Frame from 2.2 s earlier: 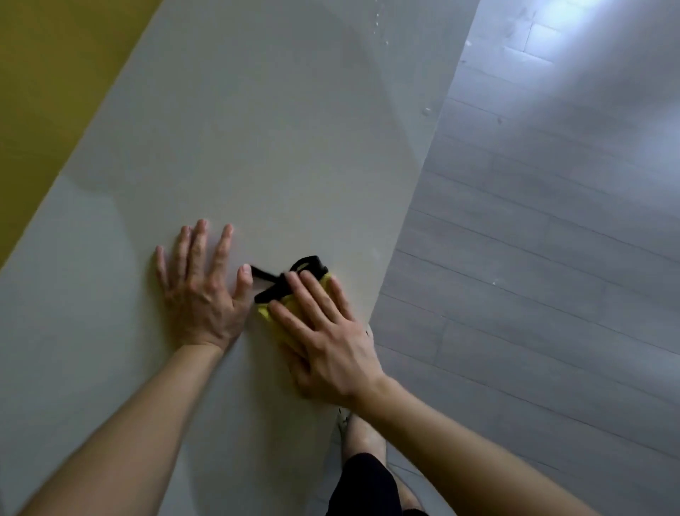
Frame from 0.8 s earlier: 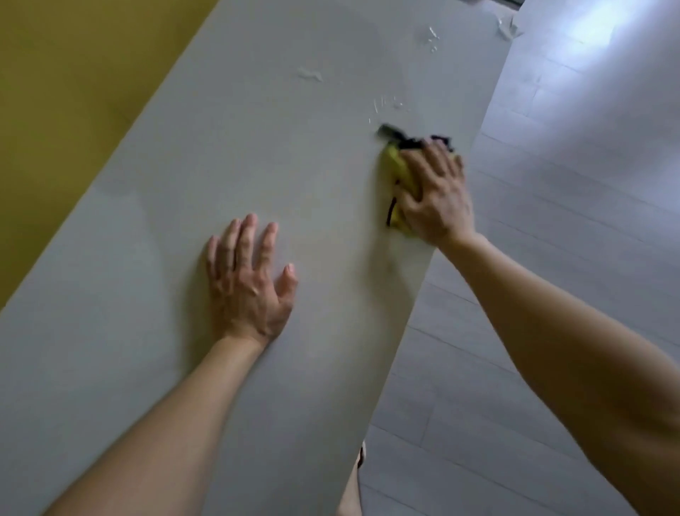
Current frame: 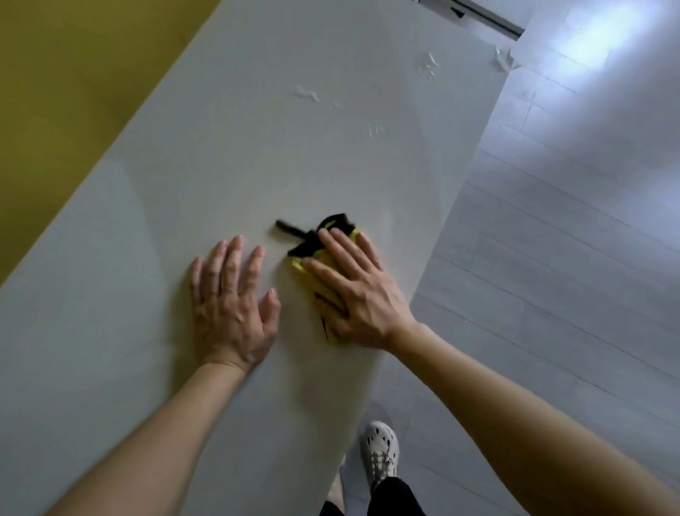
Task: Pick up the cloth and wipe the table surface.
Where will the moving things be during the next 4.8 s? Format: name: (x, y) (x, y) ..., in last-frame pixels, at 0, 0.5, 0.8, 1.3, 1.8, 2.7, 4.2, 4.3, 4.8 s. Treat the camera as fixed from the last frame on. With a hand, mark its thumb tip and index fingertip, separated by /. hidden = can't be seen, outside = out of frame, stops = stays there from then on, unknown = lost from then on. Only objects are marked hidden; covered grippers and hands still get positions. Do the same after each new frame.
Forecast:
yellow cloth with black trim: (336, 272) (372, 241) (340, 182) (258, 187) (218, 166) (156, 166) (220, 61) (250, 14) (260, 0)
left hand: (269, 285)/(252, 243) (269, 286)/(253, 246) (268, 283)/(251, 245) (186, 311)/(156, 283) (159, 314)/(120, 291) (157, 314)/(120, 289) (219, 158)/(185, 143) stops
right hand: (317, 293)/(306, 251) (346, 255)/(349, 211) (326, 195)/(316, 160) (252, 208)/(226, 162) (209, 183)/(182, 146) (157, 185)/(120, 151) (222, 75)/(188, 37) (241, 26)/outside (245, 17)/outside

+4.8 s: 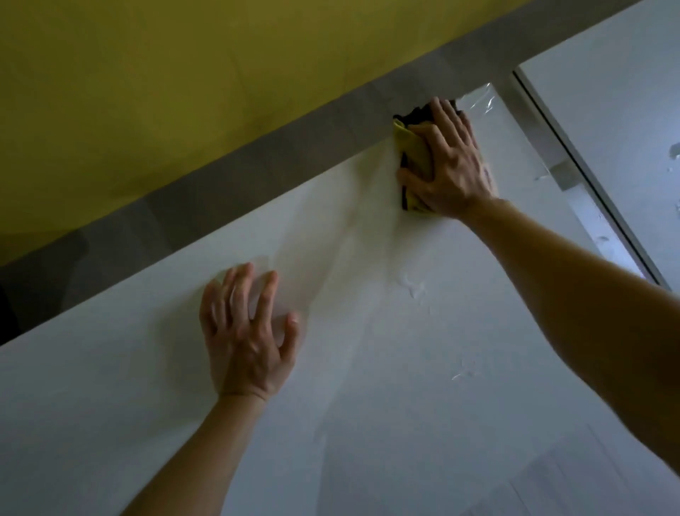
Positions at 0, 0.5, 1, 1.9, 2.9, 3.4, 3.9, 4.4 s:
yellow cloth with black trim: (424, 155) (438, 164) (470, 186) (396, 313) (404, 423) (429, 442) (532, 397) (539, 353)
left hand: (286, 305)/(265, 269) (288, 306)/(267, 268) (285, 306)/(267, 269) (280, 309)/(266, 271) (304, 318)/(300, 282) (411, 341)/(415, 301) (470, 331)/(474, 291) (464, 325)/(478, 289)
right hand: (398, 165)/(412, 122) (419, 168)/(430, 121) (448, 183)/(459, 143) (381, 334)/(374, 285) (390, 444)/(392, 393) (414, 467)/(413, 414) (497, 402)/(526, 356) (507, 357)/(534, 315)

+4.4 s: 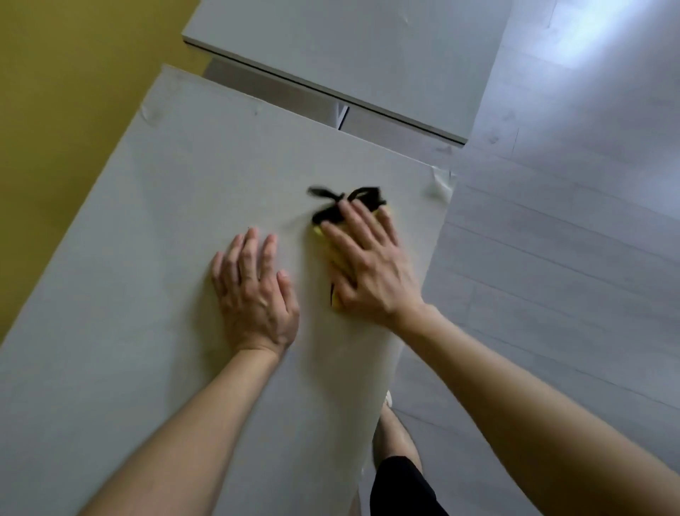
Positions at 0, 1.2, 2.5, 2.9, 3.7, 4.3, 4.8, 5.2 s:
yellow cloth with black trim: (353, 245) (284, 218) (279, 161) (216, 135) (259, 135) (175, 112) (156, 154) (94, 257)
left hand: (279, 268)/(267, 232) (164, 257)/(141, 231) (163, 257)/(143, 230) (162, 257)/(143, 233) (166, 259)/(146, 232) (166, 255)/(109, 245) (210, 355)/(70, 328) (208, 354)/(64, 338)
right hand: (333, 267)/(326, 218) (285, 240)/(254, 199) (250, 179)/(267, 135) (191, 153)/(191, 107) (234, 154)/(244, 110) (148, 134)/(146, 98) (132, 169)/(124, 131) (89, 274)/(52, 257)

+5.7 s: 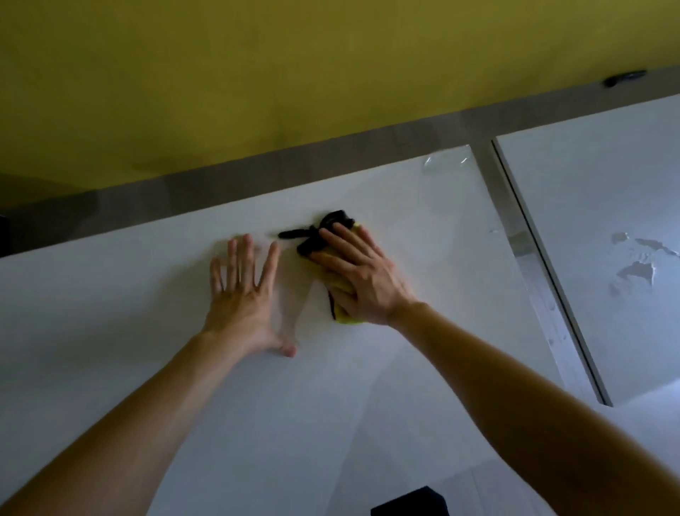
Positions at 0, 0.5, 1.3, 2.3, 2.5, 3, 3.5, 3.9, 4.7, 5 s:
yellow cloth with black trim: (340, 264) (367, 331) (499, 345) (371, 480) (376, 471) (515, 451) (510, 296) (499, 257) (474, 180) (481, 202)
left hand: (302, 353)/(264, 239) (340, 417)/(316, 296) (336, 417)/(320, 315) (305, 485)/(320, 459) (326, 468)/(361, 441) (388, 414)/(391, 380) (444, 291)/(444, 278) (451, 219)/(448, 196) (454, 218)/(444, 186) (447, 215)/(443, 184)
right hand: (328, 278)/(314, 244) (361, 354)/(346, 312) (478, 347)/(494, 313) (411, 509)/(438, 485) (393, 505)/(404, 498) (541, 437)/(550, 430) (508, 355)/(516, 343) (485, 289)/(501, 255) (464, 202)/(483, 161) (474, 212)/(490, 184)

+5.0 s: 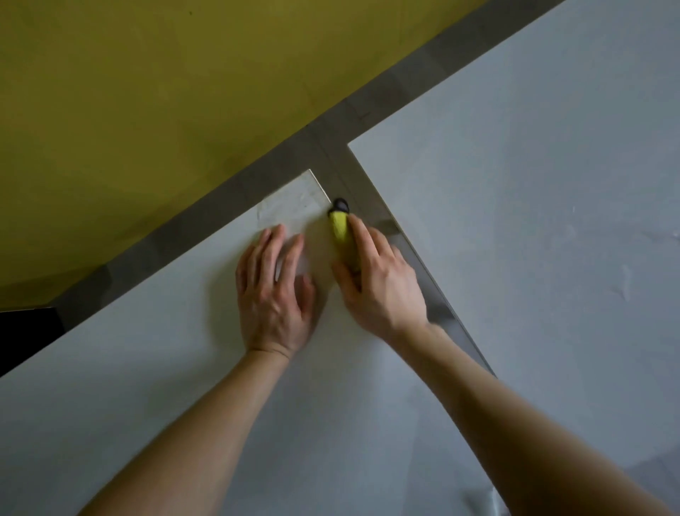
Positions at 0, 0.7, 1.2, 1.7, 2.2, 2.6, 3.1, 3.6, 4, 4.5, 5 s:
yellow cloth with black trim: (345, 239) (315, 192) (311, 191) (322, 208) (377, 293) (460, 425) (446, 395) (379, 294) (499, 504) outside outside
left hand: (307, 268)/(292, 232) (311, 270)/(292, 232) (307, 269)/(289, 232) (307, 268)/(290, 234) (312, 273)/(297, 243) (398, 470)/(345, 339) (398, 461)/(348, 335) (394, 454)/(347, 335) (393, 460)/(347, 336) (368, 507)/(393, 476) (351, 514)/(382, 491)
right hand: (336, 257)/(354, 210) (308, 203)/(323, 163) (308, 197)/(319, 162) (317, 218)/(331, 178) (372, 306)/(383, 261) (454, 447)/(460, 394) (436, 410)/(443, 365) (374, 307)/(383, 265) (501, 513)/(506, 465) outside outside

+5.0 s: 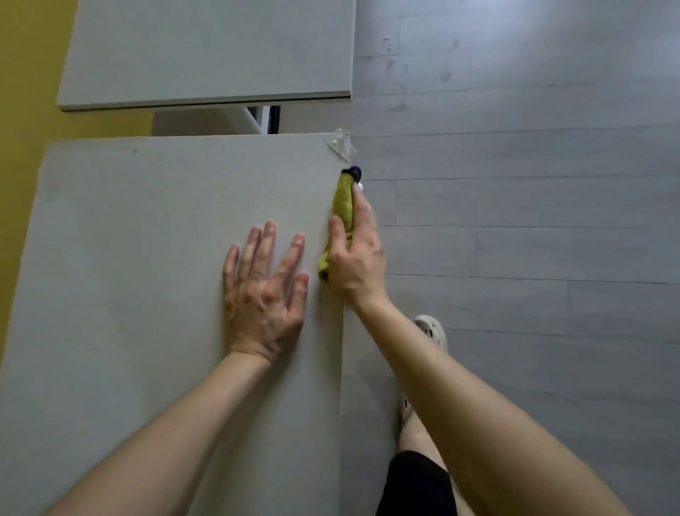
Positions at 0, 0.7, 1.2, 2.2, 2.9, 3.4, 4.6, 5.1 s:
yellow cloth with black trim: (340, 221) (343, 169) (343, 186) (333, 453) (330, 508) outside outside outside
left hand: (299, 270)/(293, 232) (302, 271)/(296, 230) (303, 270)/(296, 229) (302, 267)/(295, 234) outside/(279, 494) outside/(276, 494) outside/(274, 498) outside
right hand: (333, 215)/(353, 184) (335, 157)/(356, 125) (333, 175)/(354, 138) (316, 448)/(339, 392) outside/(335, 452) outside outside outside

